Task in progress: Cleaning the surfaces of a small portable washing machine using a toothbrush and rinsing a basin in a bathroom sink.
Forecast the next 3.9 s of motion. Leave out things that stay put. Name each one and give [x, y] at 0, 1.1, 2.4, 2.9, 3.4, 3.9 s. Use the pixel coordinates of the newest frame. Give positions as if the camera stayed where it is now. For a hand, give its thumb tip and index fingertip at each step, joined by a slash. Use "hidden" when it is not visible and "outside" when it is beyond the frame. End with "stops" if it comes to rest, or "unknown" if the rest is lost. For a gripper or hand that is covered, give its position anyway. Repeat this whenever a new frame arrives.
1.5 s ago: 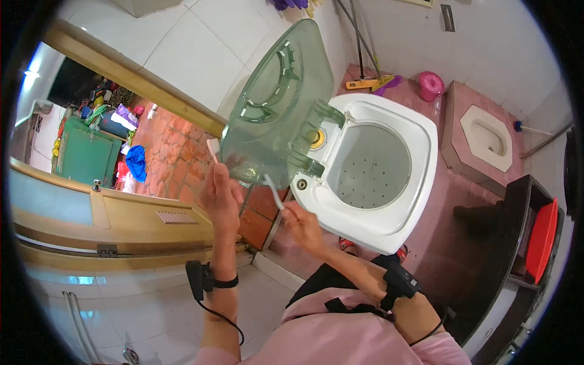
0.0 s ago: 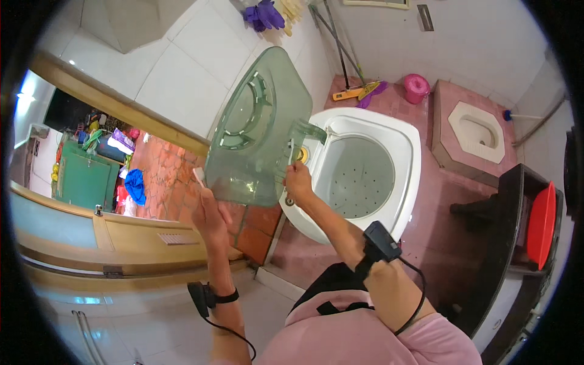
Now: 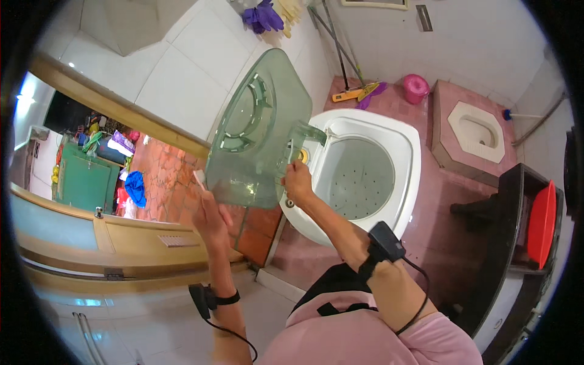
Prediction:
white toothbrush: [291, 157] [310, 145] [541, 268] [490, 349] [512, 333] hidden
red plastic basin: [541, 224] [541, 224] [551, 236] [521, 310] [507, 315] [511, 272]
translucent green washing machine lid: [258, 132] [257, 134] [312, 94] [308, 95] [284, 95] [281, 118]
left hand: [206, 191]/[223, 209] [203, 195]/[220, 210] [332, 127]/[321, 121] [338, 124]/[329, 120] [307, 129]/[300, 126] [211, 197]/[209, 191]
right hand: [288, 163]/[288, 169] [318, 159]/[318, 153] [539, 256]/[538, 258] [489, 340]/[485, 344] [505, 334]/[501, 333] unknown

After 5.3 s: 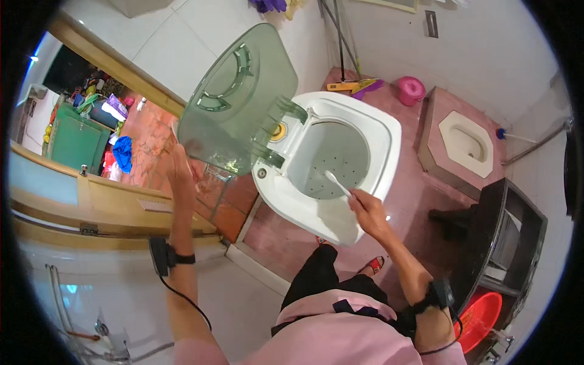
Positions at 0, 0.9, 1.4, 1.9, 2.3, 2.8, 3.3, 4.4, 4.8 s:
white toothbrush: [342, 187] [288, 153] [286, 149] [292, 150] [292, 149] [297, 143] [289, 184] [294, 182] [285, 177]
pink toothbrush: [177, 139] [185, 174] [187, 183] [185, 182] [187, 180] stops
translucent green washing machine lid: [239, 102] [233, 103] [231, 106] [231, 108] [232, 108] [232, 106] [226, 113] stops
left hand: [174, 149]/[190, 157] [167, 163]/[188, 171] [163, 166]/[181, 162] [161, 166]/[180, 163] [161, 165]/[178, 158] [161, 165]/[178, 162] [161, 164]/[178, 159] [163, 160]/[181, 154] [162, 162]/[185, 159]
right hand: [357, 202]/[354, 196] [305, 166]/[292, 148] [295, 167]/[294, 153] [290, 163]/[293, 153] [289, 162]/[292, 154] [295, 154]/[298, 148] [301, 188]/[294, 183] [309, 187]/[298, 184] [303, 187]/[287, 180]

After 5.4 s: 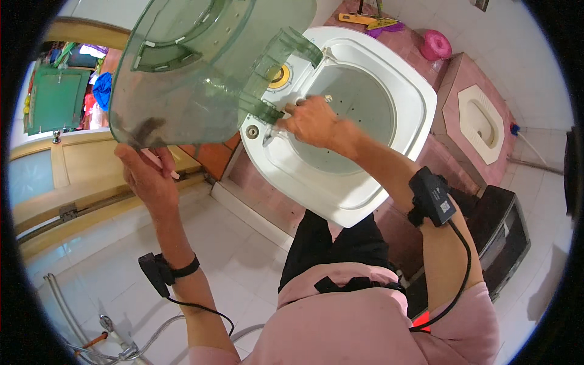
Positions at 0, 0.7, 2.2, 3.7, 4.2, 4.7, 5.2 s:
white toothbrush: [275, 130] [290, 163] [396, 165] [331, 173] [420, 95] [404, 78] [354, 51]
translucent green washing machine lid: [208, 59] [208, 58] [212, 60] [213, 58] [219, 48] [222, 41] [228, 36]
left hand: [114, 151]/[147, 128] [117, 145]/[153, 135] [117, 145]/[146, 123] [117, 156]/[149, 136] [118, 154]/[153, 153] [124, 152]/[158, 140] [128, 155]/[158, 146]
right hand: [296, 127]/[283, 126] [313, 174]/[298, 158] [410, 187]/[403, 161] [358, 185]/[338, 168] [432, 123]/[424, 101] [416, 104]/[411, 83] [367, 70]/[360, 56]

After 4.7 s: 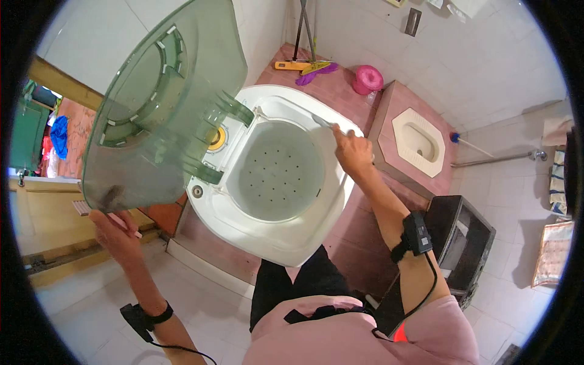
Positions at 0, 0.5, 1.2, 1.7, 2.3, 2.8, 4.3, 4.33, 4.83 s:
white toothbrush: [328, 125] [281, 108] [200, 123] [193, 52] [191, 82] [197, 59] [203, 76] [189, 61] [196, 43]
pink toothbrush: [119, 222] [124, 220] [99, 193] [104, 181] [102, 187] [98, 187] [96, 193] [97, 192] [98, 186]
translucent green washing machine lid: [166, 111] [171, 106] [158, 114] [161, 111] [161, 114] [160, 109] [153, 115] [154, 114] [159, 109]
left hand: [90, 214]/[117, 204] [93, 217]/[118, 209] [100, 206]/[129, 218] [104, 200]/[127, 207] [96, 202]/[125, 200] [99, 201]/[125, 204] [101, 204]/[123, 214] [100, 208]/[121, 217] [103, 203]/[123, 218]
right hand: [343, 147]/[335, 129] [294, 124]/[287, 111] [224, 134]/[219, 121] [223, 71]/[212, 61] [210, 98]/[206, 90] [219, 76]/[219, 76] [208, 74]/[207, 79] [193, 61]/[192, 67] [206, 63]/[204, 70]

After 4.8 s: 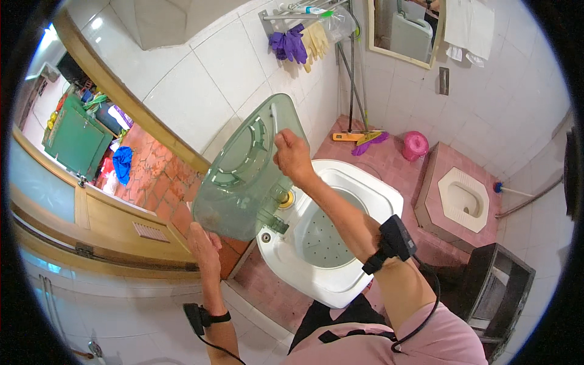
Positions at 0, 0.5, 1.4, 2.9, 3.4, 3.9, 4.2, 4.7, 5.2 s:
white toothbrush: [276, 125] [286, 147] [256, 186] [264, 230] [293, 203] [304, 187] [292, 212] [306, 171] [322, 184]
left hand: [193, 224]/[206, 239] [195, 221]/[211, 221] [198, 217]/[212, 229] [192, 220]/[211, 228] [190, 223]/[214, 227] [193, 222]/[214, 227] [195, 223]/[214, 230] stops
right hand: [283, 141]/[281, 146] [288, 160]/[288, 169] [260, 200]/[260, 195] [261, 238]/[264, 241] [299, 211]/[300, 209] [313, 197]/[313, 194] [298, 220]/[298, 214] [313, 183]/[315, 182] [333, 195]/[335, 190]

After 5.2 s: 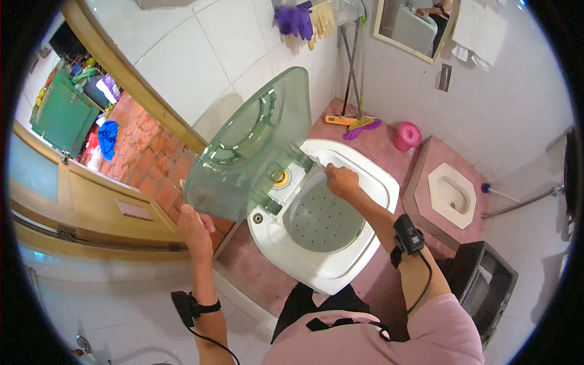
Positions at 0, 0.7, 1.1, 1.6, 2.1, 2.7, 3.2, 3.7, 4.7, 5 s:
white toothbrush: [319, 164] [426, 135] [279, 173] [314, 152] [308, 179] [285, 184] [270, 216] [267, 193] [322, 157] [360, 159]
pink toothbrush: [183, 192] [322, 286] [326, 278] [330, 274] [324, 271] [307, 259] [292, 257] [295, 252] [284, 246] [282, 245]
translucent green washing machine lid: [250, 146] [321, 219] [328, 217] stops
left hand: [180, 205]/[201, 211] [314, 282]/[315, 270] [319, 280]/[324, 270] [323, 278]/[326, 268] [318, 274]/[320, 264] [300, 264]/[299, 256] [288, 261]/[285, 255] [287, 258]/[285, 252] [286, 251]/[281, 239] [284, 249]/[278, 236]
right hand: [330, 176]/[332, 171] [426, 156]/[422, 154] [302, 177]/[288, 168] [330, 166]/[314, 154] [334, 188]/[316, 175] [308, 202]/[287, 193] [292, 220]/[271, 213] [282, 186]/[270, 182] [338, 179]/[325, 161] [367, 177]/[363, 162]

